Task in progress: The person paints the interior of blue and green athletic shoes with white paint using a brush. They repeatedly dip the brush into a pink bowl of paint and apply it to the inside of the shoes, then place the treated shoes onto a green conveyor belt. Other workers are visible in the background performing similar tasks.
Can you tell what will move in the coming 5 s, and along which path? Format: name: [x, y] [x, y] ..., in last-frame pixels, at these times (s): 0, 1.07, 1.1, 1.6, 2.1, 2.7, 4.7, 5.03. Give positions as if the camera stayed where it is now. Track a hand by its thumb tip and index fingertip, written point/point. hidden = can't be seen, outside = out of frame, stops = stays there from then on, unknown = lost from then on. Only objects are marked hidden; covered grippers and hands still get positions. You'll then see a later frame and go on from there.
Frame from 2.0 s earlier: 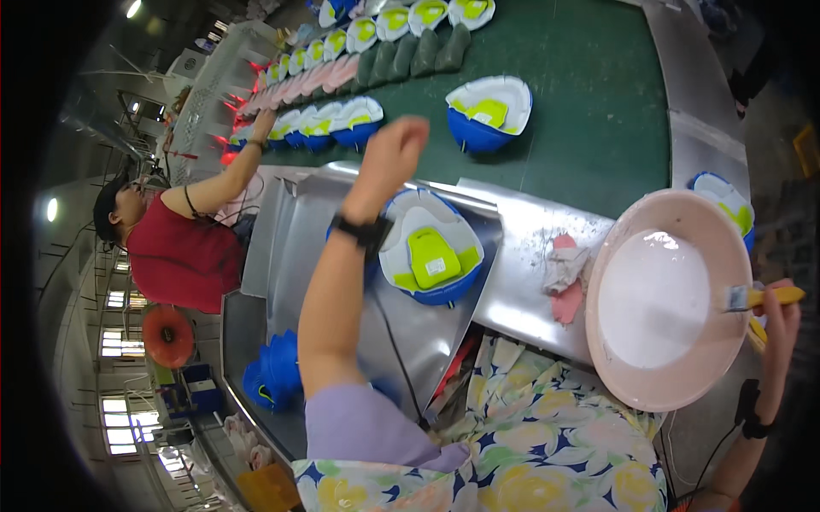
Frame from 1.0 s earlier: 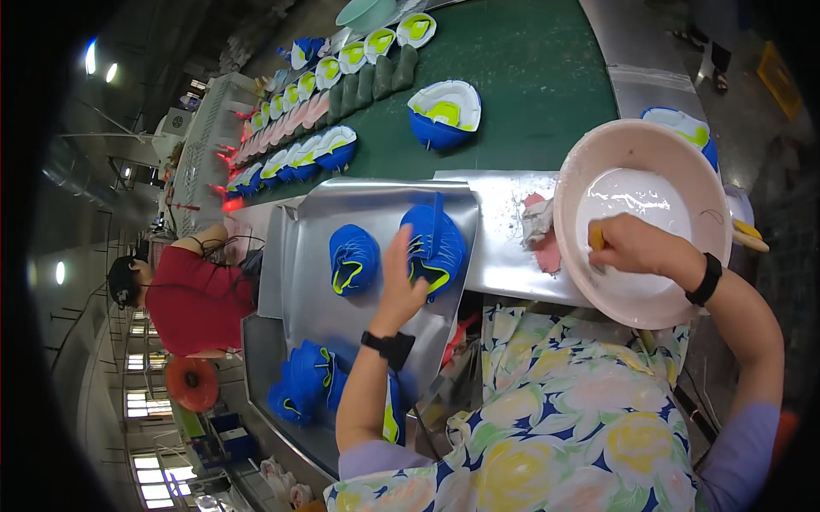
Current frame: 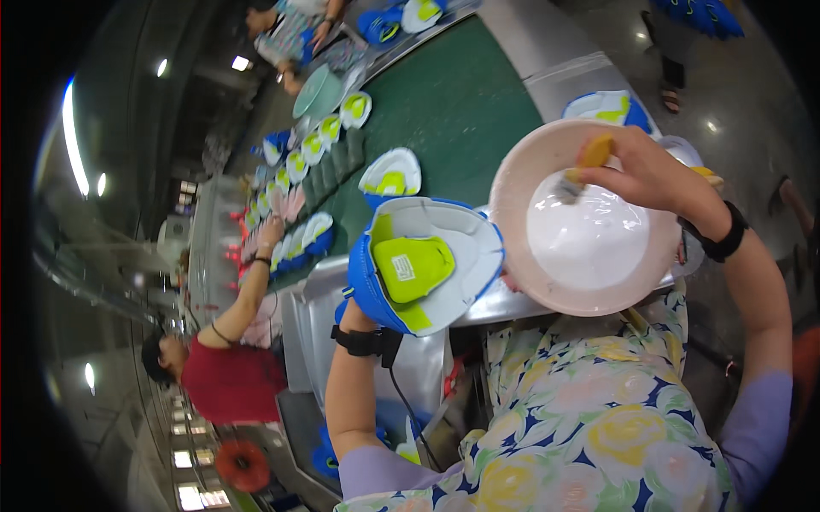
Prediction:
yellow-handled paintbrush: [584, 166] [585, 188] [590, 184] [534, 220] [564, 185] [571, 210] [584, 171] [595, 141]
blue and green shoe upper: [424, 264] [464, 180] [463, 181] [524, 284] [513, 255] [489, 253] [400, 192] [400, 192]
blue and green shoe upper: [343, 311] [343, 311] [343, 311] [343, 311] [343, 311] [343, 311] [427, 260] [478, 213]
left hand: [378, 260]/[384, 239] [434, 196]/[428, 173] [434, 196]/[431, 172] [488, 234]/[519, 226] [457, 217]/[483, 205] [433, 217]/[462, 204] [372, 249]/[377, 231] [436, 208]/[443, 189]
right hand: [580, 181]/[588, 167] [575, 191]/[579, 194] [581, 188]/[583, 186] [535, 238]/[542, 218] [560, 199]/[572, 193] [568, 220]/[572, 204] [583, 187]/[589, 173] [583, 152]/[602, 146]

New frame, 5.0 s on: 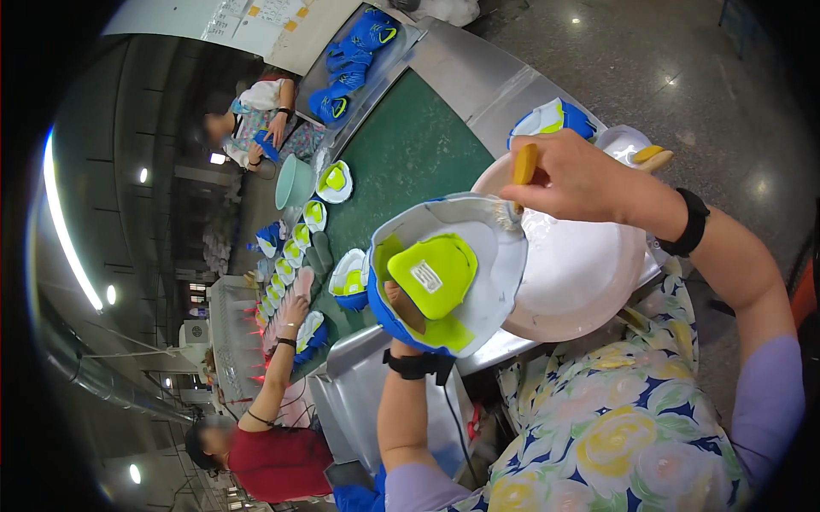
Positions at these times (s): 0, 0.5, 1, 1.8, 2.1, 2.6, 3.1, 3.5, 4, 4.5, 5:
yellow-handled paintbrush: [521, 179] [525, 229] [525, 218] [506, 230] [521, 219] [482, 229] [550, 220] [594, 242] [598, 242] [598, 240] [588, 258]
blue and green shoe upper: [446, 274] [434, 250] [452, 303] [468, 304] [473, 304] [470, 312] [416, 257] [421, 247] [404, 258] [377, 277] [377, 277]
left hand: [409, 280]/[413, 258] [404, 262]/[390, 247] [405, 269]/[430, 244] unknown
right hand: [511, 196]/[532, 180] [516, 227]/[528, 233] [530, 236]/[529, 216] [505, 245]/[506, 226] [521, 238]/[525, 225] [487, 245]/[498, 222] [547, 216]/[559, 214] [595, 235]/[599, 232] [599, 236]/[601, 230] [605, 229]/[606, 228] [590, 257]/[591, 247]

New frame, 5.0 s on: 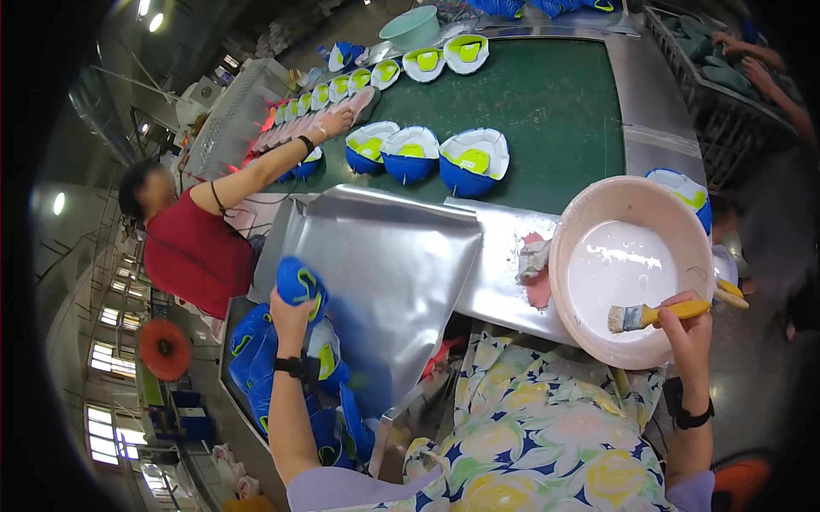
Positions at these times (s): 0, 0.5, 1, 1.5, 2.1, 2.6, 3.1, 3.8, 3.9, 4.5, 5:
yellow-handled paintbrush: [657, 314] [669, 278] [606, 291] [677, 224] [650, 255] [683, 257] [658, 236] [673, 268] [670, 235] [648, 247] [637, 289]
blue and green shoe upper: [301, 288] [430, 255] [470, 277] stops
blue and green shoe upper: hidden hidden [310, 247] [561, 248] [559, 197] [559, 263] [558, 273] [560, 276] [568, 279] [490, 201] [470, 163]
left hand: [309, 303]/[288, 289] [396, 287]/[392, 261] [304, 245]/[299, 224] [519, 208]/[534, 190] [526, 188]/[534, 171] [538, 208]/[564, 209] [538, 225]/[560, 228] [511, 208]/[536, 204] [529, 211]/[552, 207] [452, 176]/[464, 168] [450, 188]/[453, 178]
right hand: [661, 314]/[665, 308] [667, 269]/[668, 273] [603, 299]/[606, 291] [673, 235]/[675, 223] [654, 246]/[645, 256] [669, 274]/[682, 259] [648, 245]/[656, 237] [660, 280]/[668, 266] [660, 254]/[674, 241] [644, 254]/[649, 252] [639, 292]/[645, 287]

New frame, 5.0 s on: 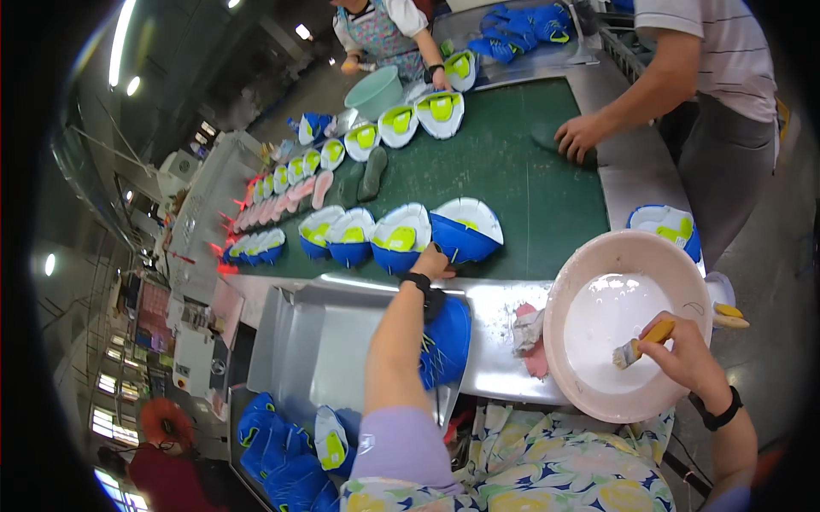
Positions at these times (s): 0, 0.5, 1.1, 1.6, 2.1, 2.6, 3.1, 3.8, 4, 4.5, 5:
yellow-handled paintbrush: [643, 343] [581, 344] [673, 274] [672, 303] [694, 306] [655, 311] [673, 312] [656, 290] [654, 312] [666, 335] [672, 336]
blue and green shoe upper: [443, 340] [444, 342] [557, 323] [615, 278] [624, 346] [648, 367] [635, 367] [579, 352] [568, 341] [485, 228] [460, 234]
left hand: [450, 257]/[451, 246] [424, 357]/[451, 343] [477, 291]/[491, 279] [533, 257]/[542, 240] [541, 276]/[568, 271] [574, 309]/[605, 310] [558, 298]/[572, 286] [510, 281]/[527, 274] [497, 277]/[516, 268] [470, 242]/[471, 227] [434, 250]/[435, 247]
right hand: [645, 346]/[651, 339] [584, 351]/[585, 342] [670, 285]/[675, 275] [674, 297]/[668, 300] [687, 321]/[693, 306] [646, 328]/[651, 313] [667, 318]/[669, 307] [651, 303]/[662, 288] [650, 313]/[659, 308] [666, 338]/[671, 334] [677, 332]/[679, 326]

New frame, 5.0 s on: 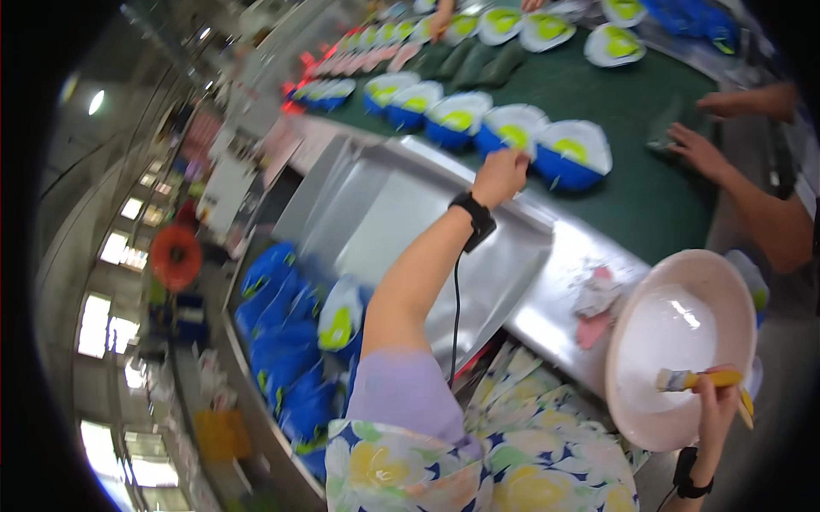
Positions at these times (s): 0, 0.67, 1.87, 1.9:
yellow-handled paintbrush: [698, 379] [684, 386] [637, 345] [644, 351]
blue and green shoe upper: [342, 316] [350, 314] [498, 294] [502, 292]
left hand: [517, 162]/[518, 160] [371, 292]/[355, 290] [475, 272]/[494, 250] [472, 263]/[490, 241]
right hand: [704, 378]/[708, 374] [684, 390]/[691, 383] [637, 352]/[643, 341] [642, 361]/[647, 350]

